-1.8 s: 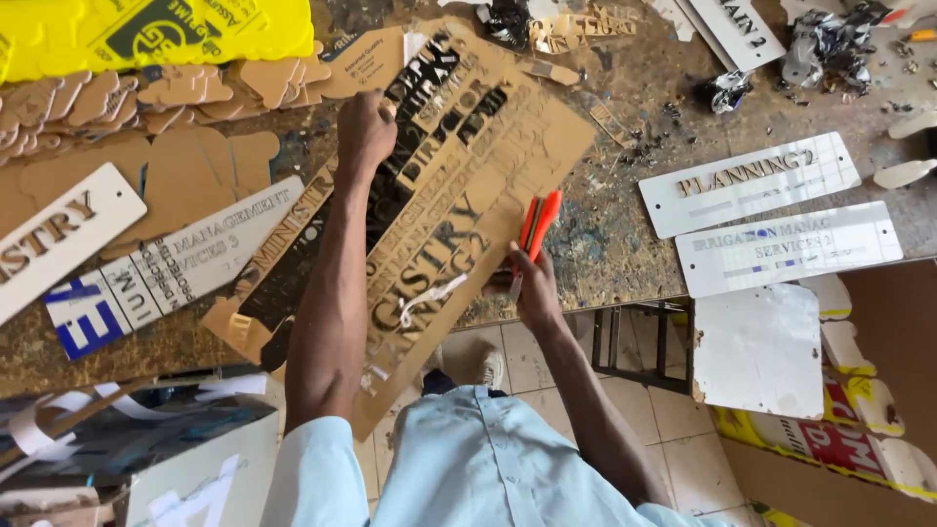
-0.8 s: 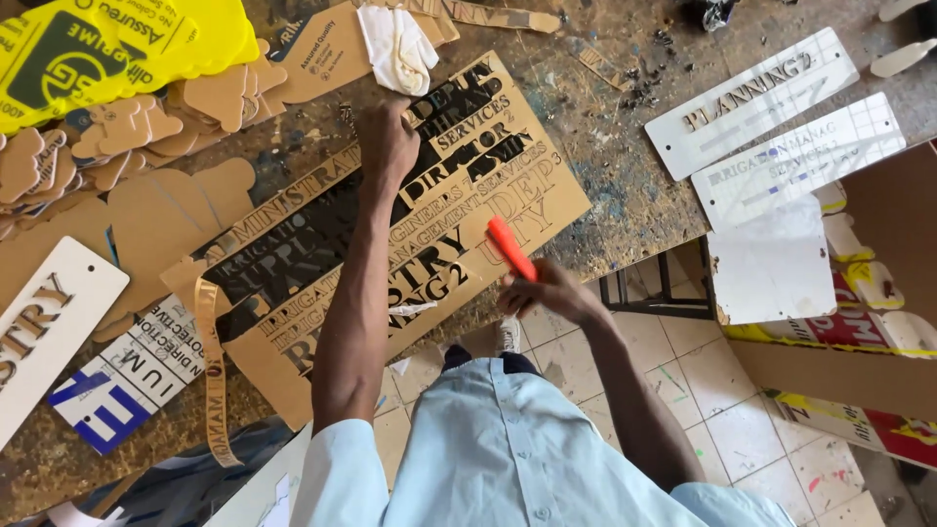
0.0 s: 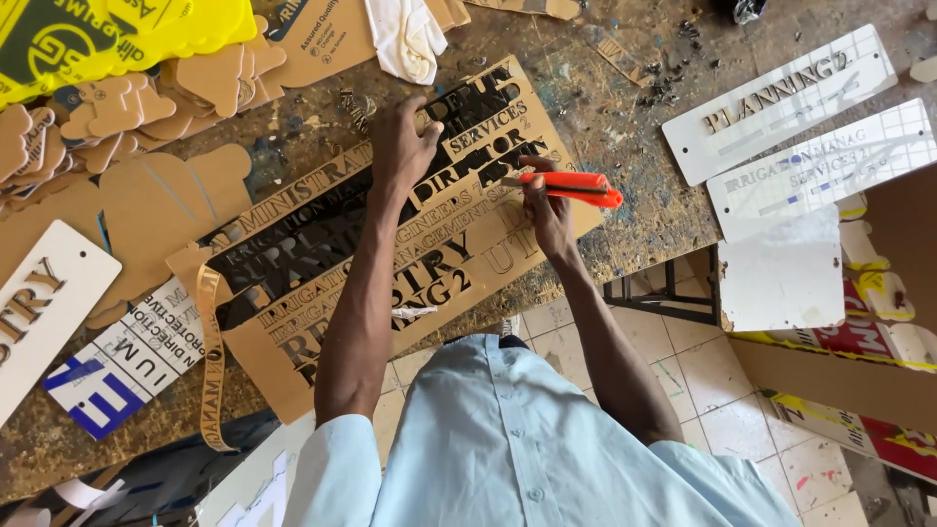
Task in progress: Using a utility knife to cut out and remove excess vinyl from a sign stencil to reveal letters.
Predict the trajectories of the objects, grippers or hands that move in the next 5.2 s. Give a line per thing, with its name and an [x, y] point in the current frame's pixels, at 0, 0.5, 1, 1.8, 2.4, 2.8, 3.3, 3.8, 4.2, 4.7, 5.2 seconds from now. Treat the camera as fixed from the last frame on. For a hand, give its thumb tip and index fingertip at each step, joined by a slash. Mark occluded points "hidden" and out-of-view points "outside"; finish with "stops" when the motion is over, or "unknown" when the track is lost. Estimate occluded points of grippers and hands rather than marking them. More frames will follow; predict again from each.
brown and black lettered stencil sheet: [395, 237] [420, 233] [431, 234] stops
orange utility knife: [568, 186] [609, 210] [598, 195] [582, 246] [564, 224] [550, 226] [549, 227] [556, 239] [563, 237] [574, 203] [586, 168]
left hand: [438, 123]/[424, 100] [474, 120]/[462, 101] [480, 153]/[473, 136] [559, 222]/[525, 199] [564, 280]/[530, 224] [553, 278]/[529, 227] [553, 278]/[530, 230] [557, 279]/[529, 233] [561, 279]/[527, 231] [580, 242]/[522, 200] [569, 224]/[529, 189]
right hand: [538, 176]/[521, 161] [573, 196]/[563, 183] [565, 195]/[580, 166] [586, 274]/[567, 199] [577, 241]/[560, 202] [560, 242]/[545, 201] [562, 245]/[544, 204] [568, 256]/[550, 217] [579, 250]/[552, 222] [604, 198]/[563, 207] [597, 161]/[567, 190]

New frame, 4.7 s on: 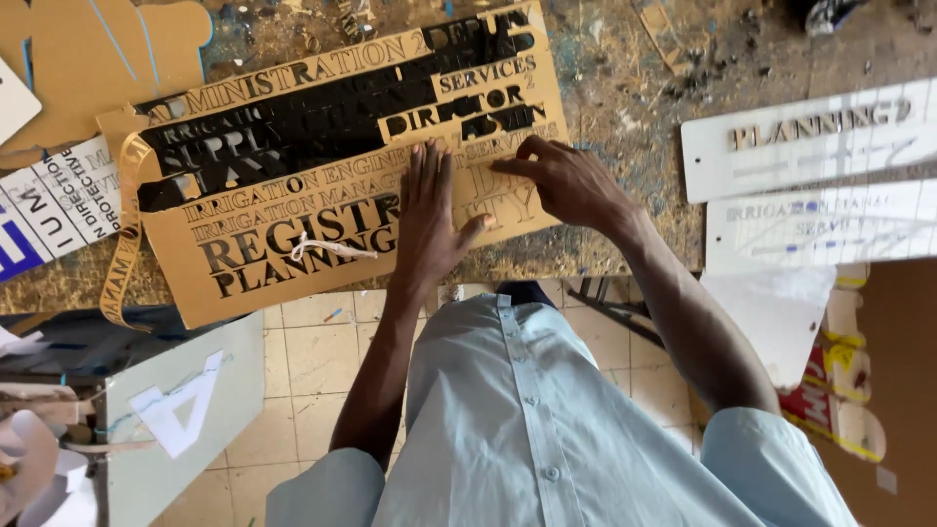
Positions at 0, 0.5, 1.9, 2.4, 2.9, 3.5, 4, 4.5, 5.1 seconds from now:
orange utility knife: [505, 170] [527, 129] hidden hidden [604, 135] [599, 137] [592, 150] [602, 160] [613, 171]
left hand: [497, 216]/[448, 150] [501, 194]/[463, 139] [504, 190]/[461, 139] [505, 191]/[462, 138] [557, 149]/[551, 108] [555, 153]/[548, 113] [556, 154]/[549, 117] [552, 158]/[548, 119] [551, 133]/[553, 124]
right hand: [541, 173]/[490, 170] [543, 125]/[496, 150] [625, 97]/[574, 121] [645, 105]/[591, 123] [618, 155]/[585, 144] [613, 154]/[572, 135] [607, 158]/[573, 131] [601, 151]/[569, 123] [599, 147]/[574, 129]

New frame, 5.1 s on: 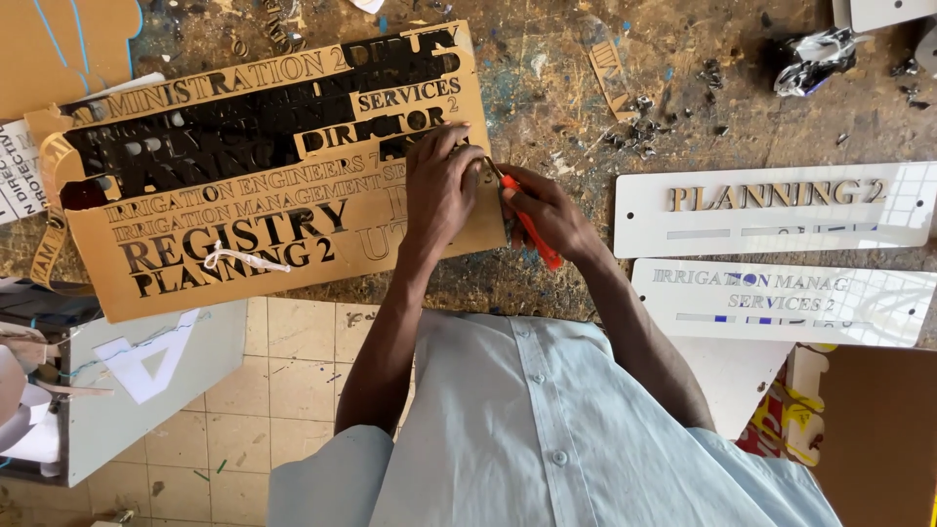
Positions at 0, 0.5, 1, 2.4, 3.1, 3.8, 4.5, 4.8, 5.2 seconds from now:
orange utility knife: [527, 218] [507, 207] [509, 209] [512, 192] [508, 192] [458, 243] [565, 142] [554, 175] [532, 192]
small strip of brown masking film: hidden hidden [476, 156] [383, 187] [361, 198] [427, 212] hidden hidden hidden
left hand: [479, 166]/[481, 157] [477, 156]/[472, 159] [464, 152]/[467, 155] [346, 163]/[337, 156] [279, 156]/[268, 150] [399, 205]/[408, 188] [404, 178]/[408, 175] [401, 187]/[404, 182] [450, 235]/[458, 231]
right hand: [511, 194]/[495, 167] [495, 215]/[493, 178] [497, 220]/[493, 178] [483, 213]/[507, 177] [479, 196]/[500, 170] [428, 239]/[437, 215] [547, 112]/[561, 94] [528, 155]/[531, 142] [499, 187]/[505, 163]

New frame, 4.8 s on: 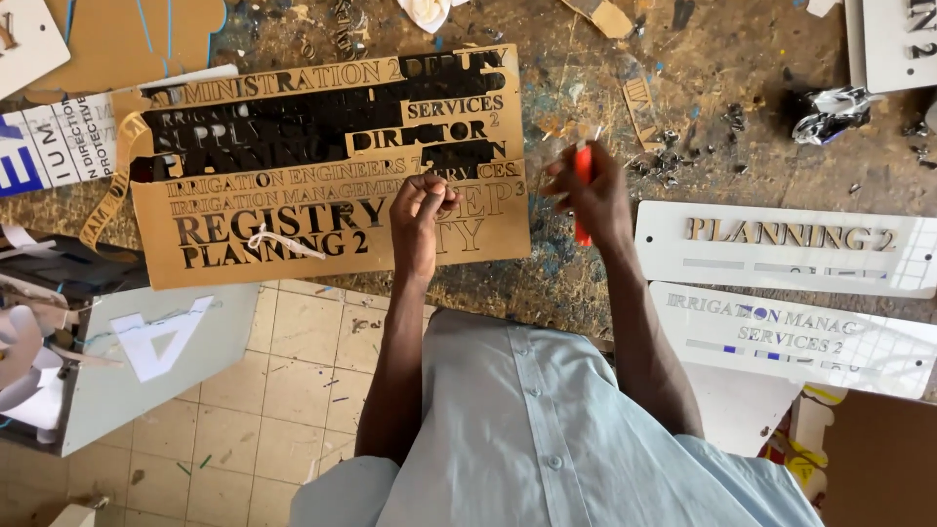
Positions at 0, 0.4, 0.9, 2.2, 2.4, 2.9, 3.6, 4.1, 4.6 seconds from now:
brown and black lettered stencil sheet: [331, 165] [331, 165] [356, 159] [260, 135] [253, 132] [297, 160] [294, 170] [302, 162] [319, 159]
orange utility knife: [583, 190] [560, 205] [582, 215] [481, 216] [488, 221] [503, 305] [518, 297] [519, 271] [516, 245]
left hand: [440, 187]/[443, 183] [482, 235]/[489, 232] [470, 287]/[464, 242] [428, 289]/[426, 219] [433, 240]/[439, 198] [402, 230]/[417, 219] [412, 309]/[419, 315] [411, 147]/[419, 122] [441, 135]/[439, 83]
right hand: [561, 170]/[564, 158] [530, 197]/[537, 176] [546, 204]/[568, 186] [451, 181]/[467, 147] [462, 188]/[481, 161] [480, 286]/[496, 249] [492, 272]/[508, 238] [487, 249]/[507, 223] [491, 228]/[512, 210]

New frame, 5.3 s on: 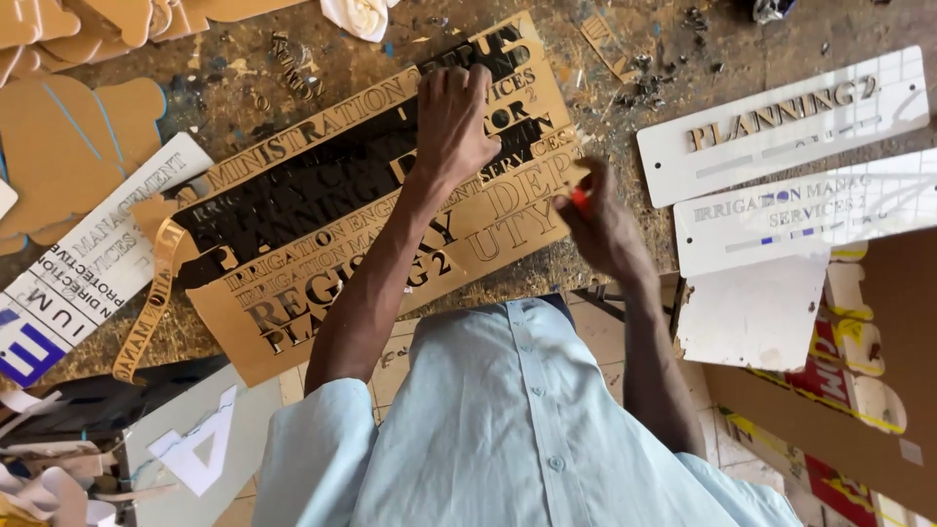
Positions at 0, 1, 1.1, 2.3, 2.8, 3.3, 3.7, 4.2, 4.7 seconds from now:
orange utility knife: [581, 198] hidden hidden [610, 232] [607, 184] [581, 240] [562, 222] [535, 211] [550, 227]
left hand: [476, 126]/[478, 91] [502, 146]/[501, 112] [501, 146]/[500, 112] [505, 143]/[502, 112] [510, 148]/[502, 111] [499, 147]/[499, 116] [512, 158]/[504, 119] [539, 128]/[532, 121] [542, 137]/[534, 116]
right hand: [562, 198]/[578, 169] [521, 184]/[540, 209] [520, 184]/[538, 208] [524, 179]/[528, 189] [518, 174]/[526, 182] [555, 165]/[550, 163] [579, 168]/[581, 172] [536, 167]/[546, 156] [547, 170]/[545, 154]

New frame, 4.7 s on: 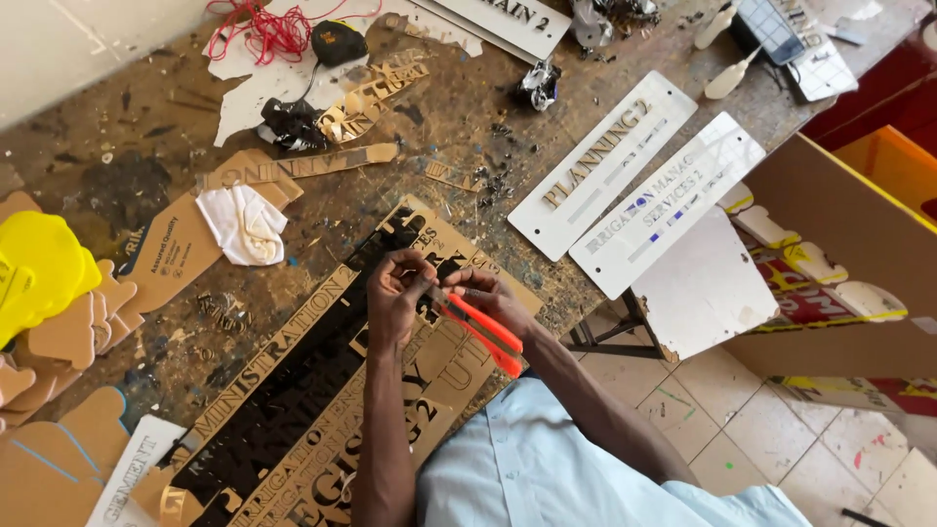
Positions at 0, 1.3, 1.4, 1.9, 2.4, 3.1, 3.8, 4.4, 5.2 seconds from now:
orange utility knife: [480, 331] [490, 331] [486, 336] [484, 333] [472, 323] [482, 319] [482, 318] [496, 310] [497, 305]
left hand: [434, 269]/[420, 258] [381, 258]/[350, 248] [378, 255]/[347, 246] [377, 257]/[346, 249] [373, 256]/[345, 253] [371, 258]/[347, 255] stops
right hand: [452, 290]/[444, 279] [441, 327]/[438, 307] [438, 330]/[434, 313] [440, 332]/[427, 322] [435, 329]/[420, 324] [442, 329]/[433, 320] [440, 328]/[427, 323] [443, 315]/[443, 302] [442, 310]/[451, 301]

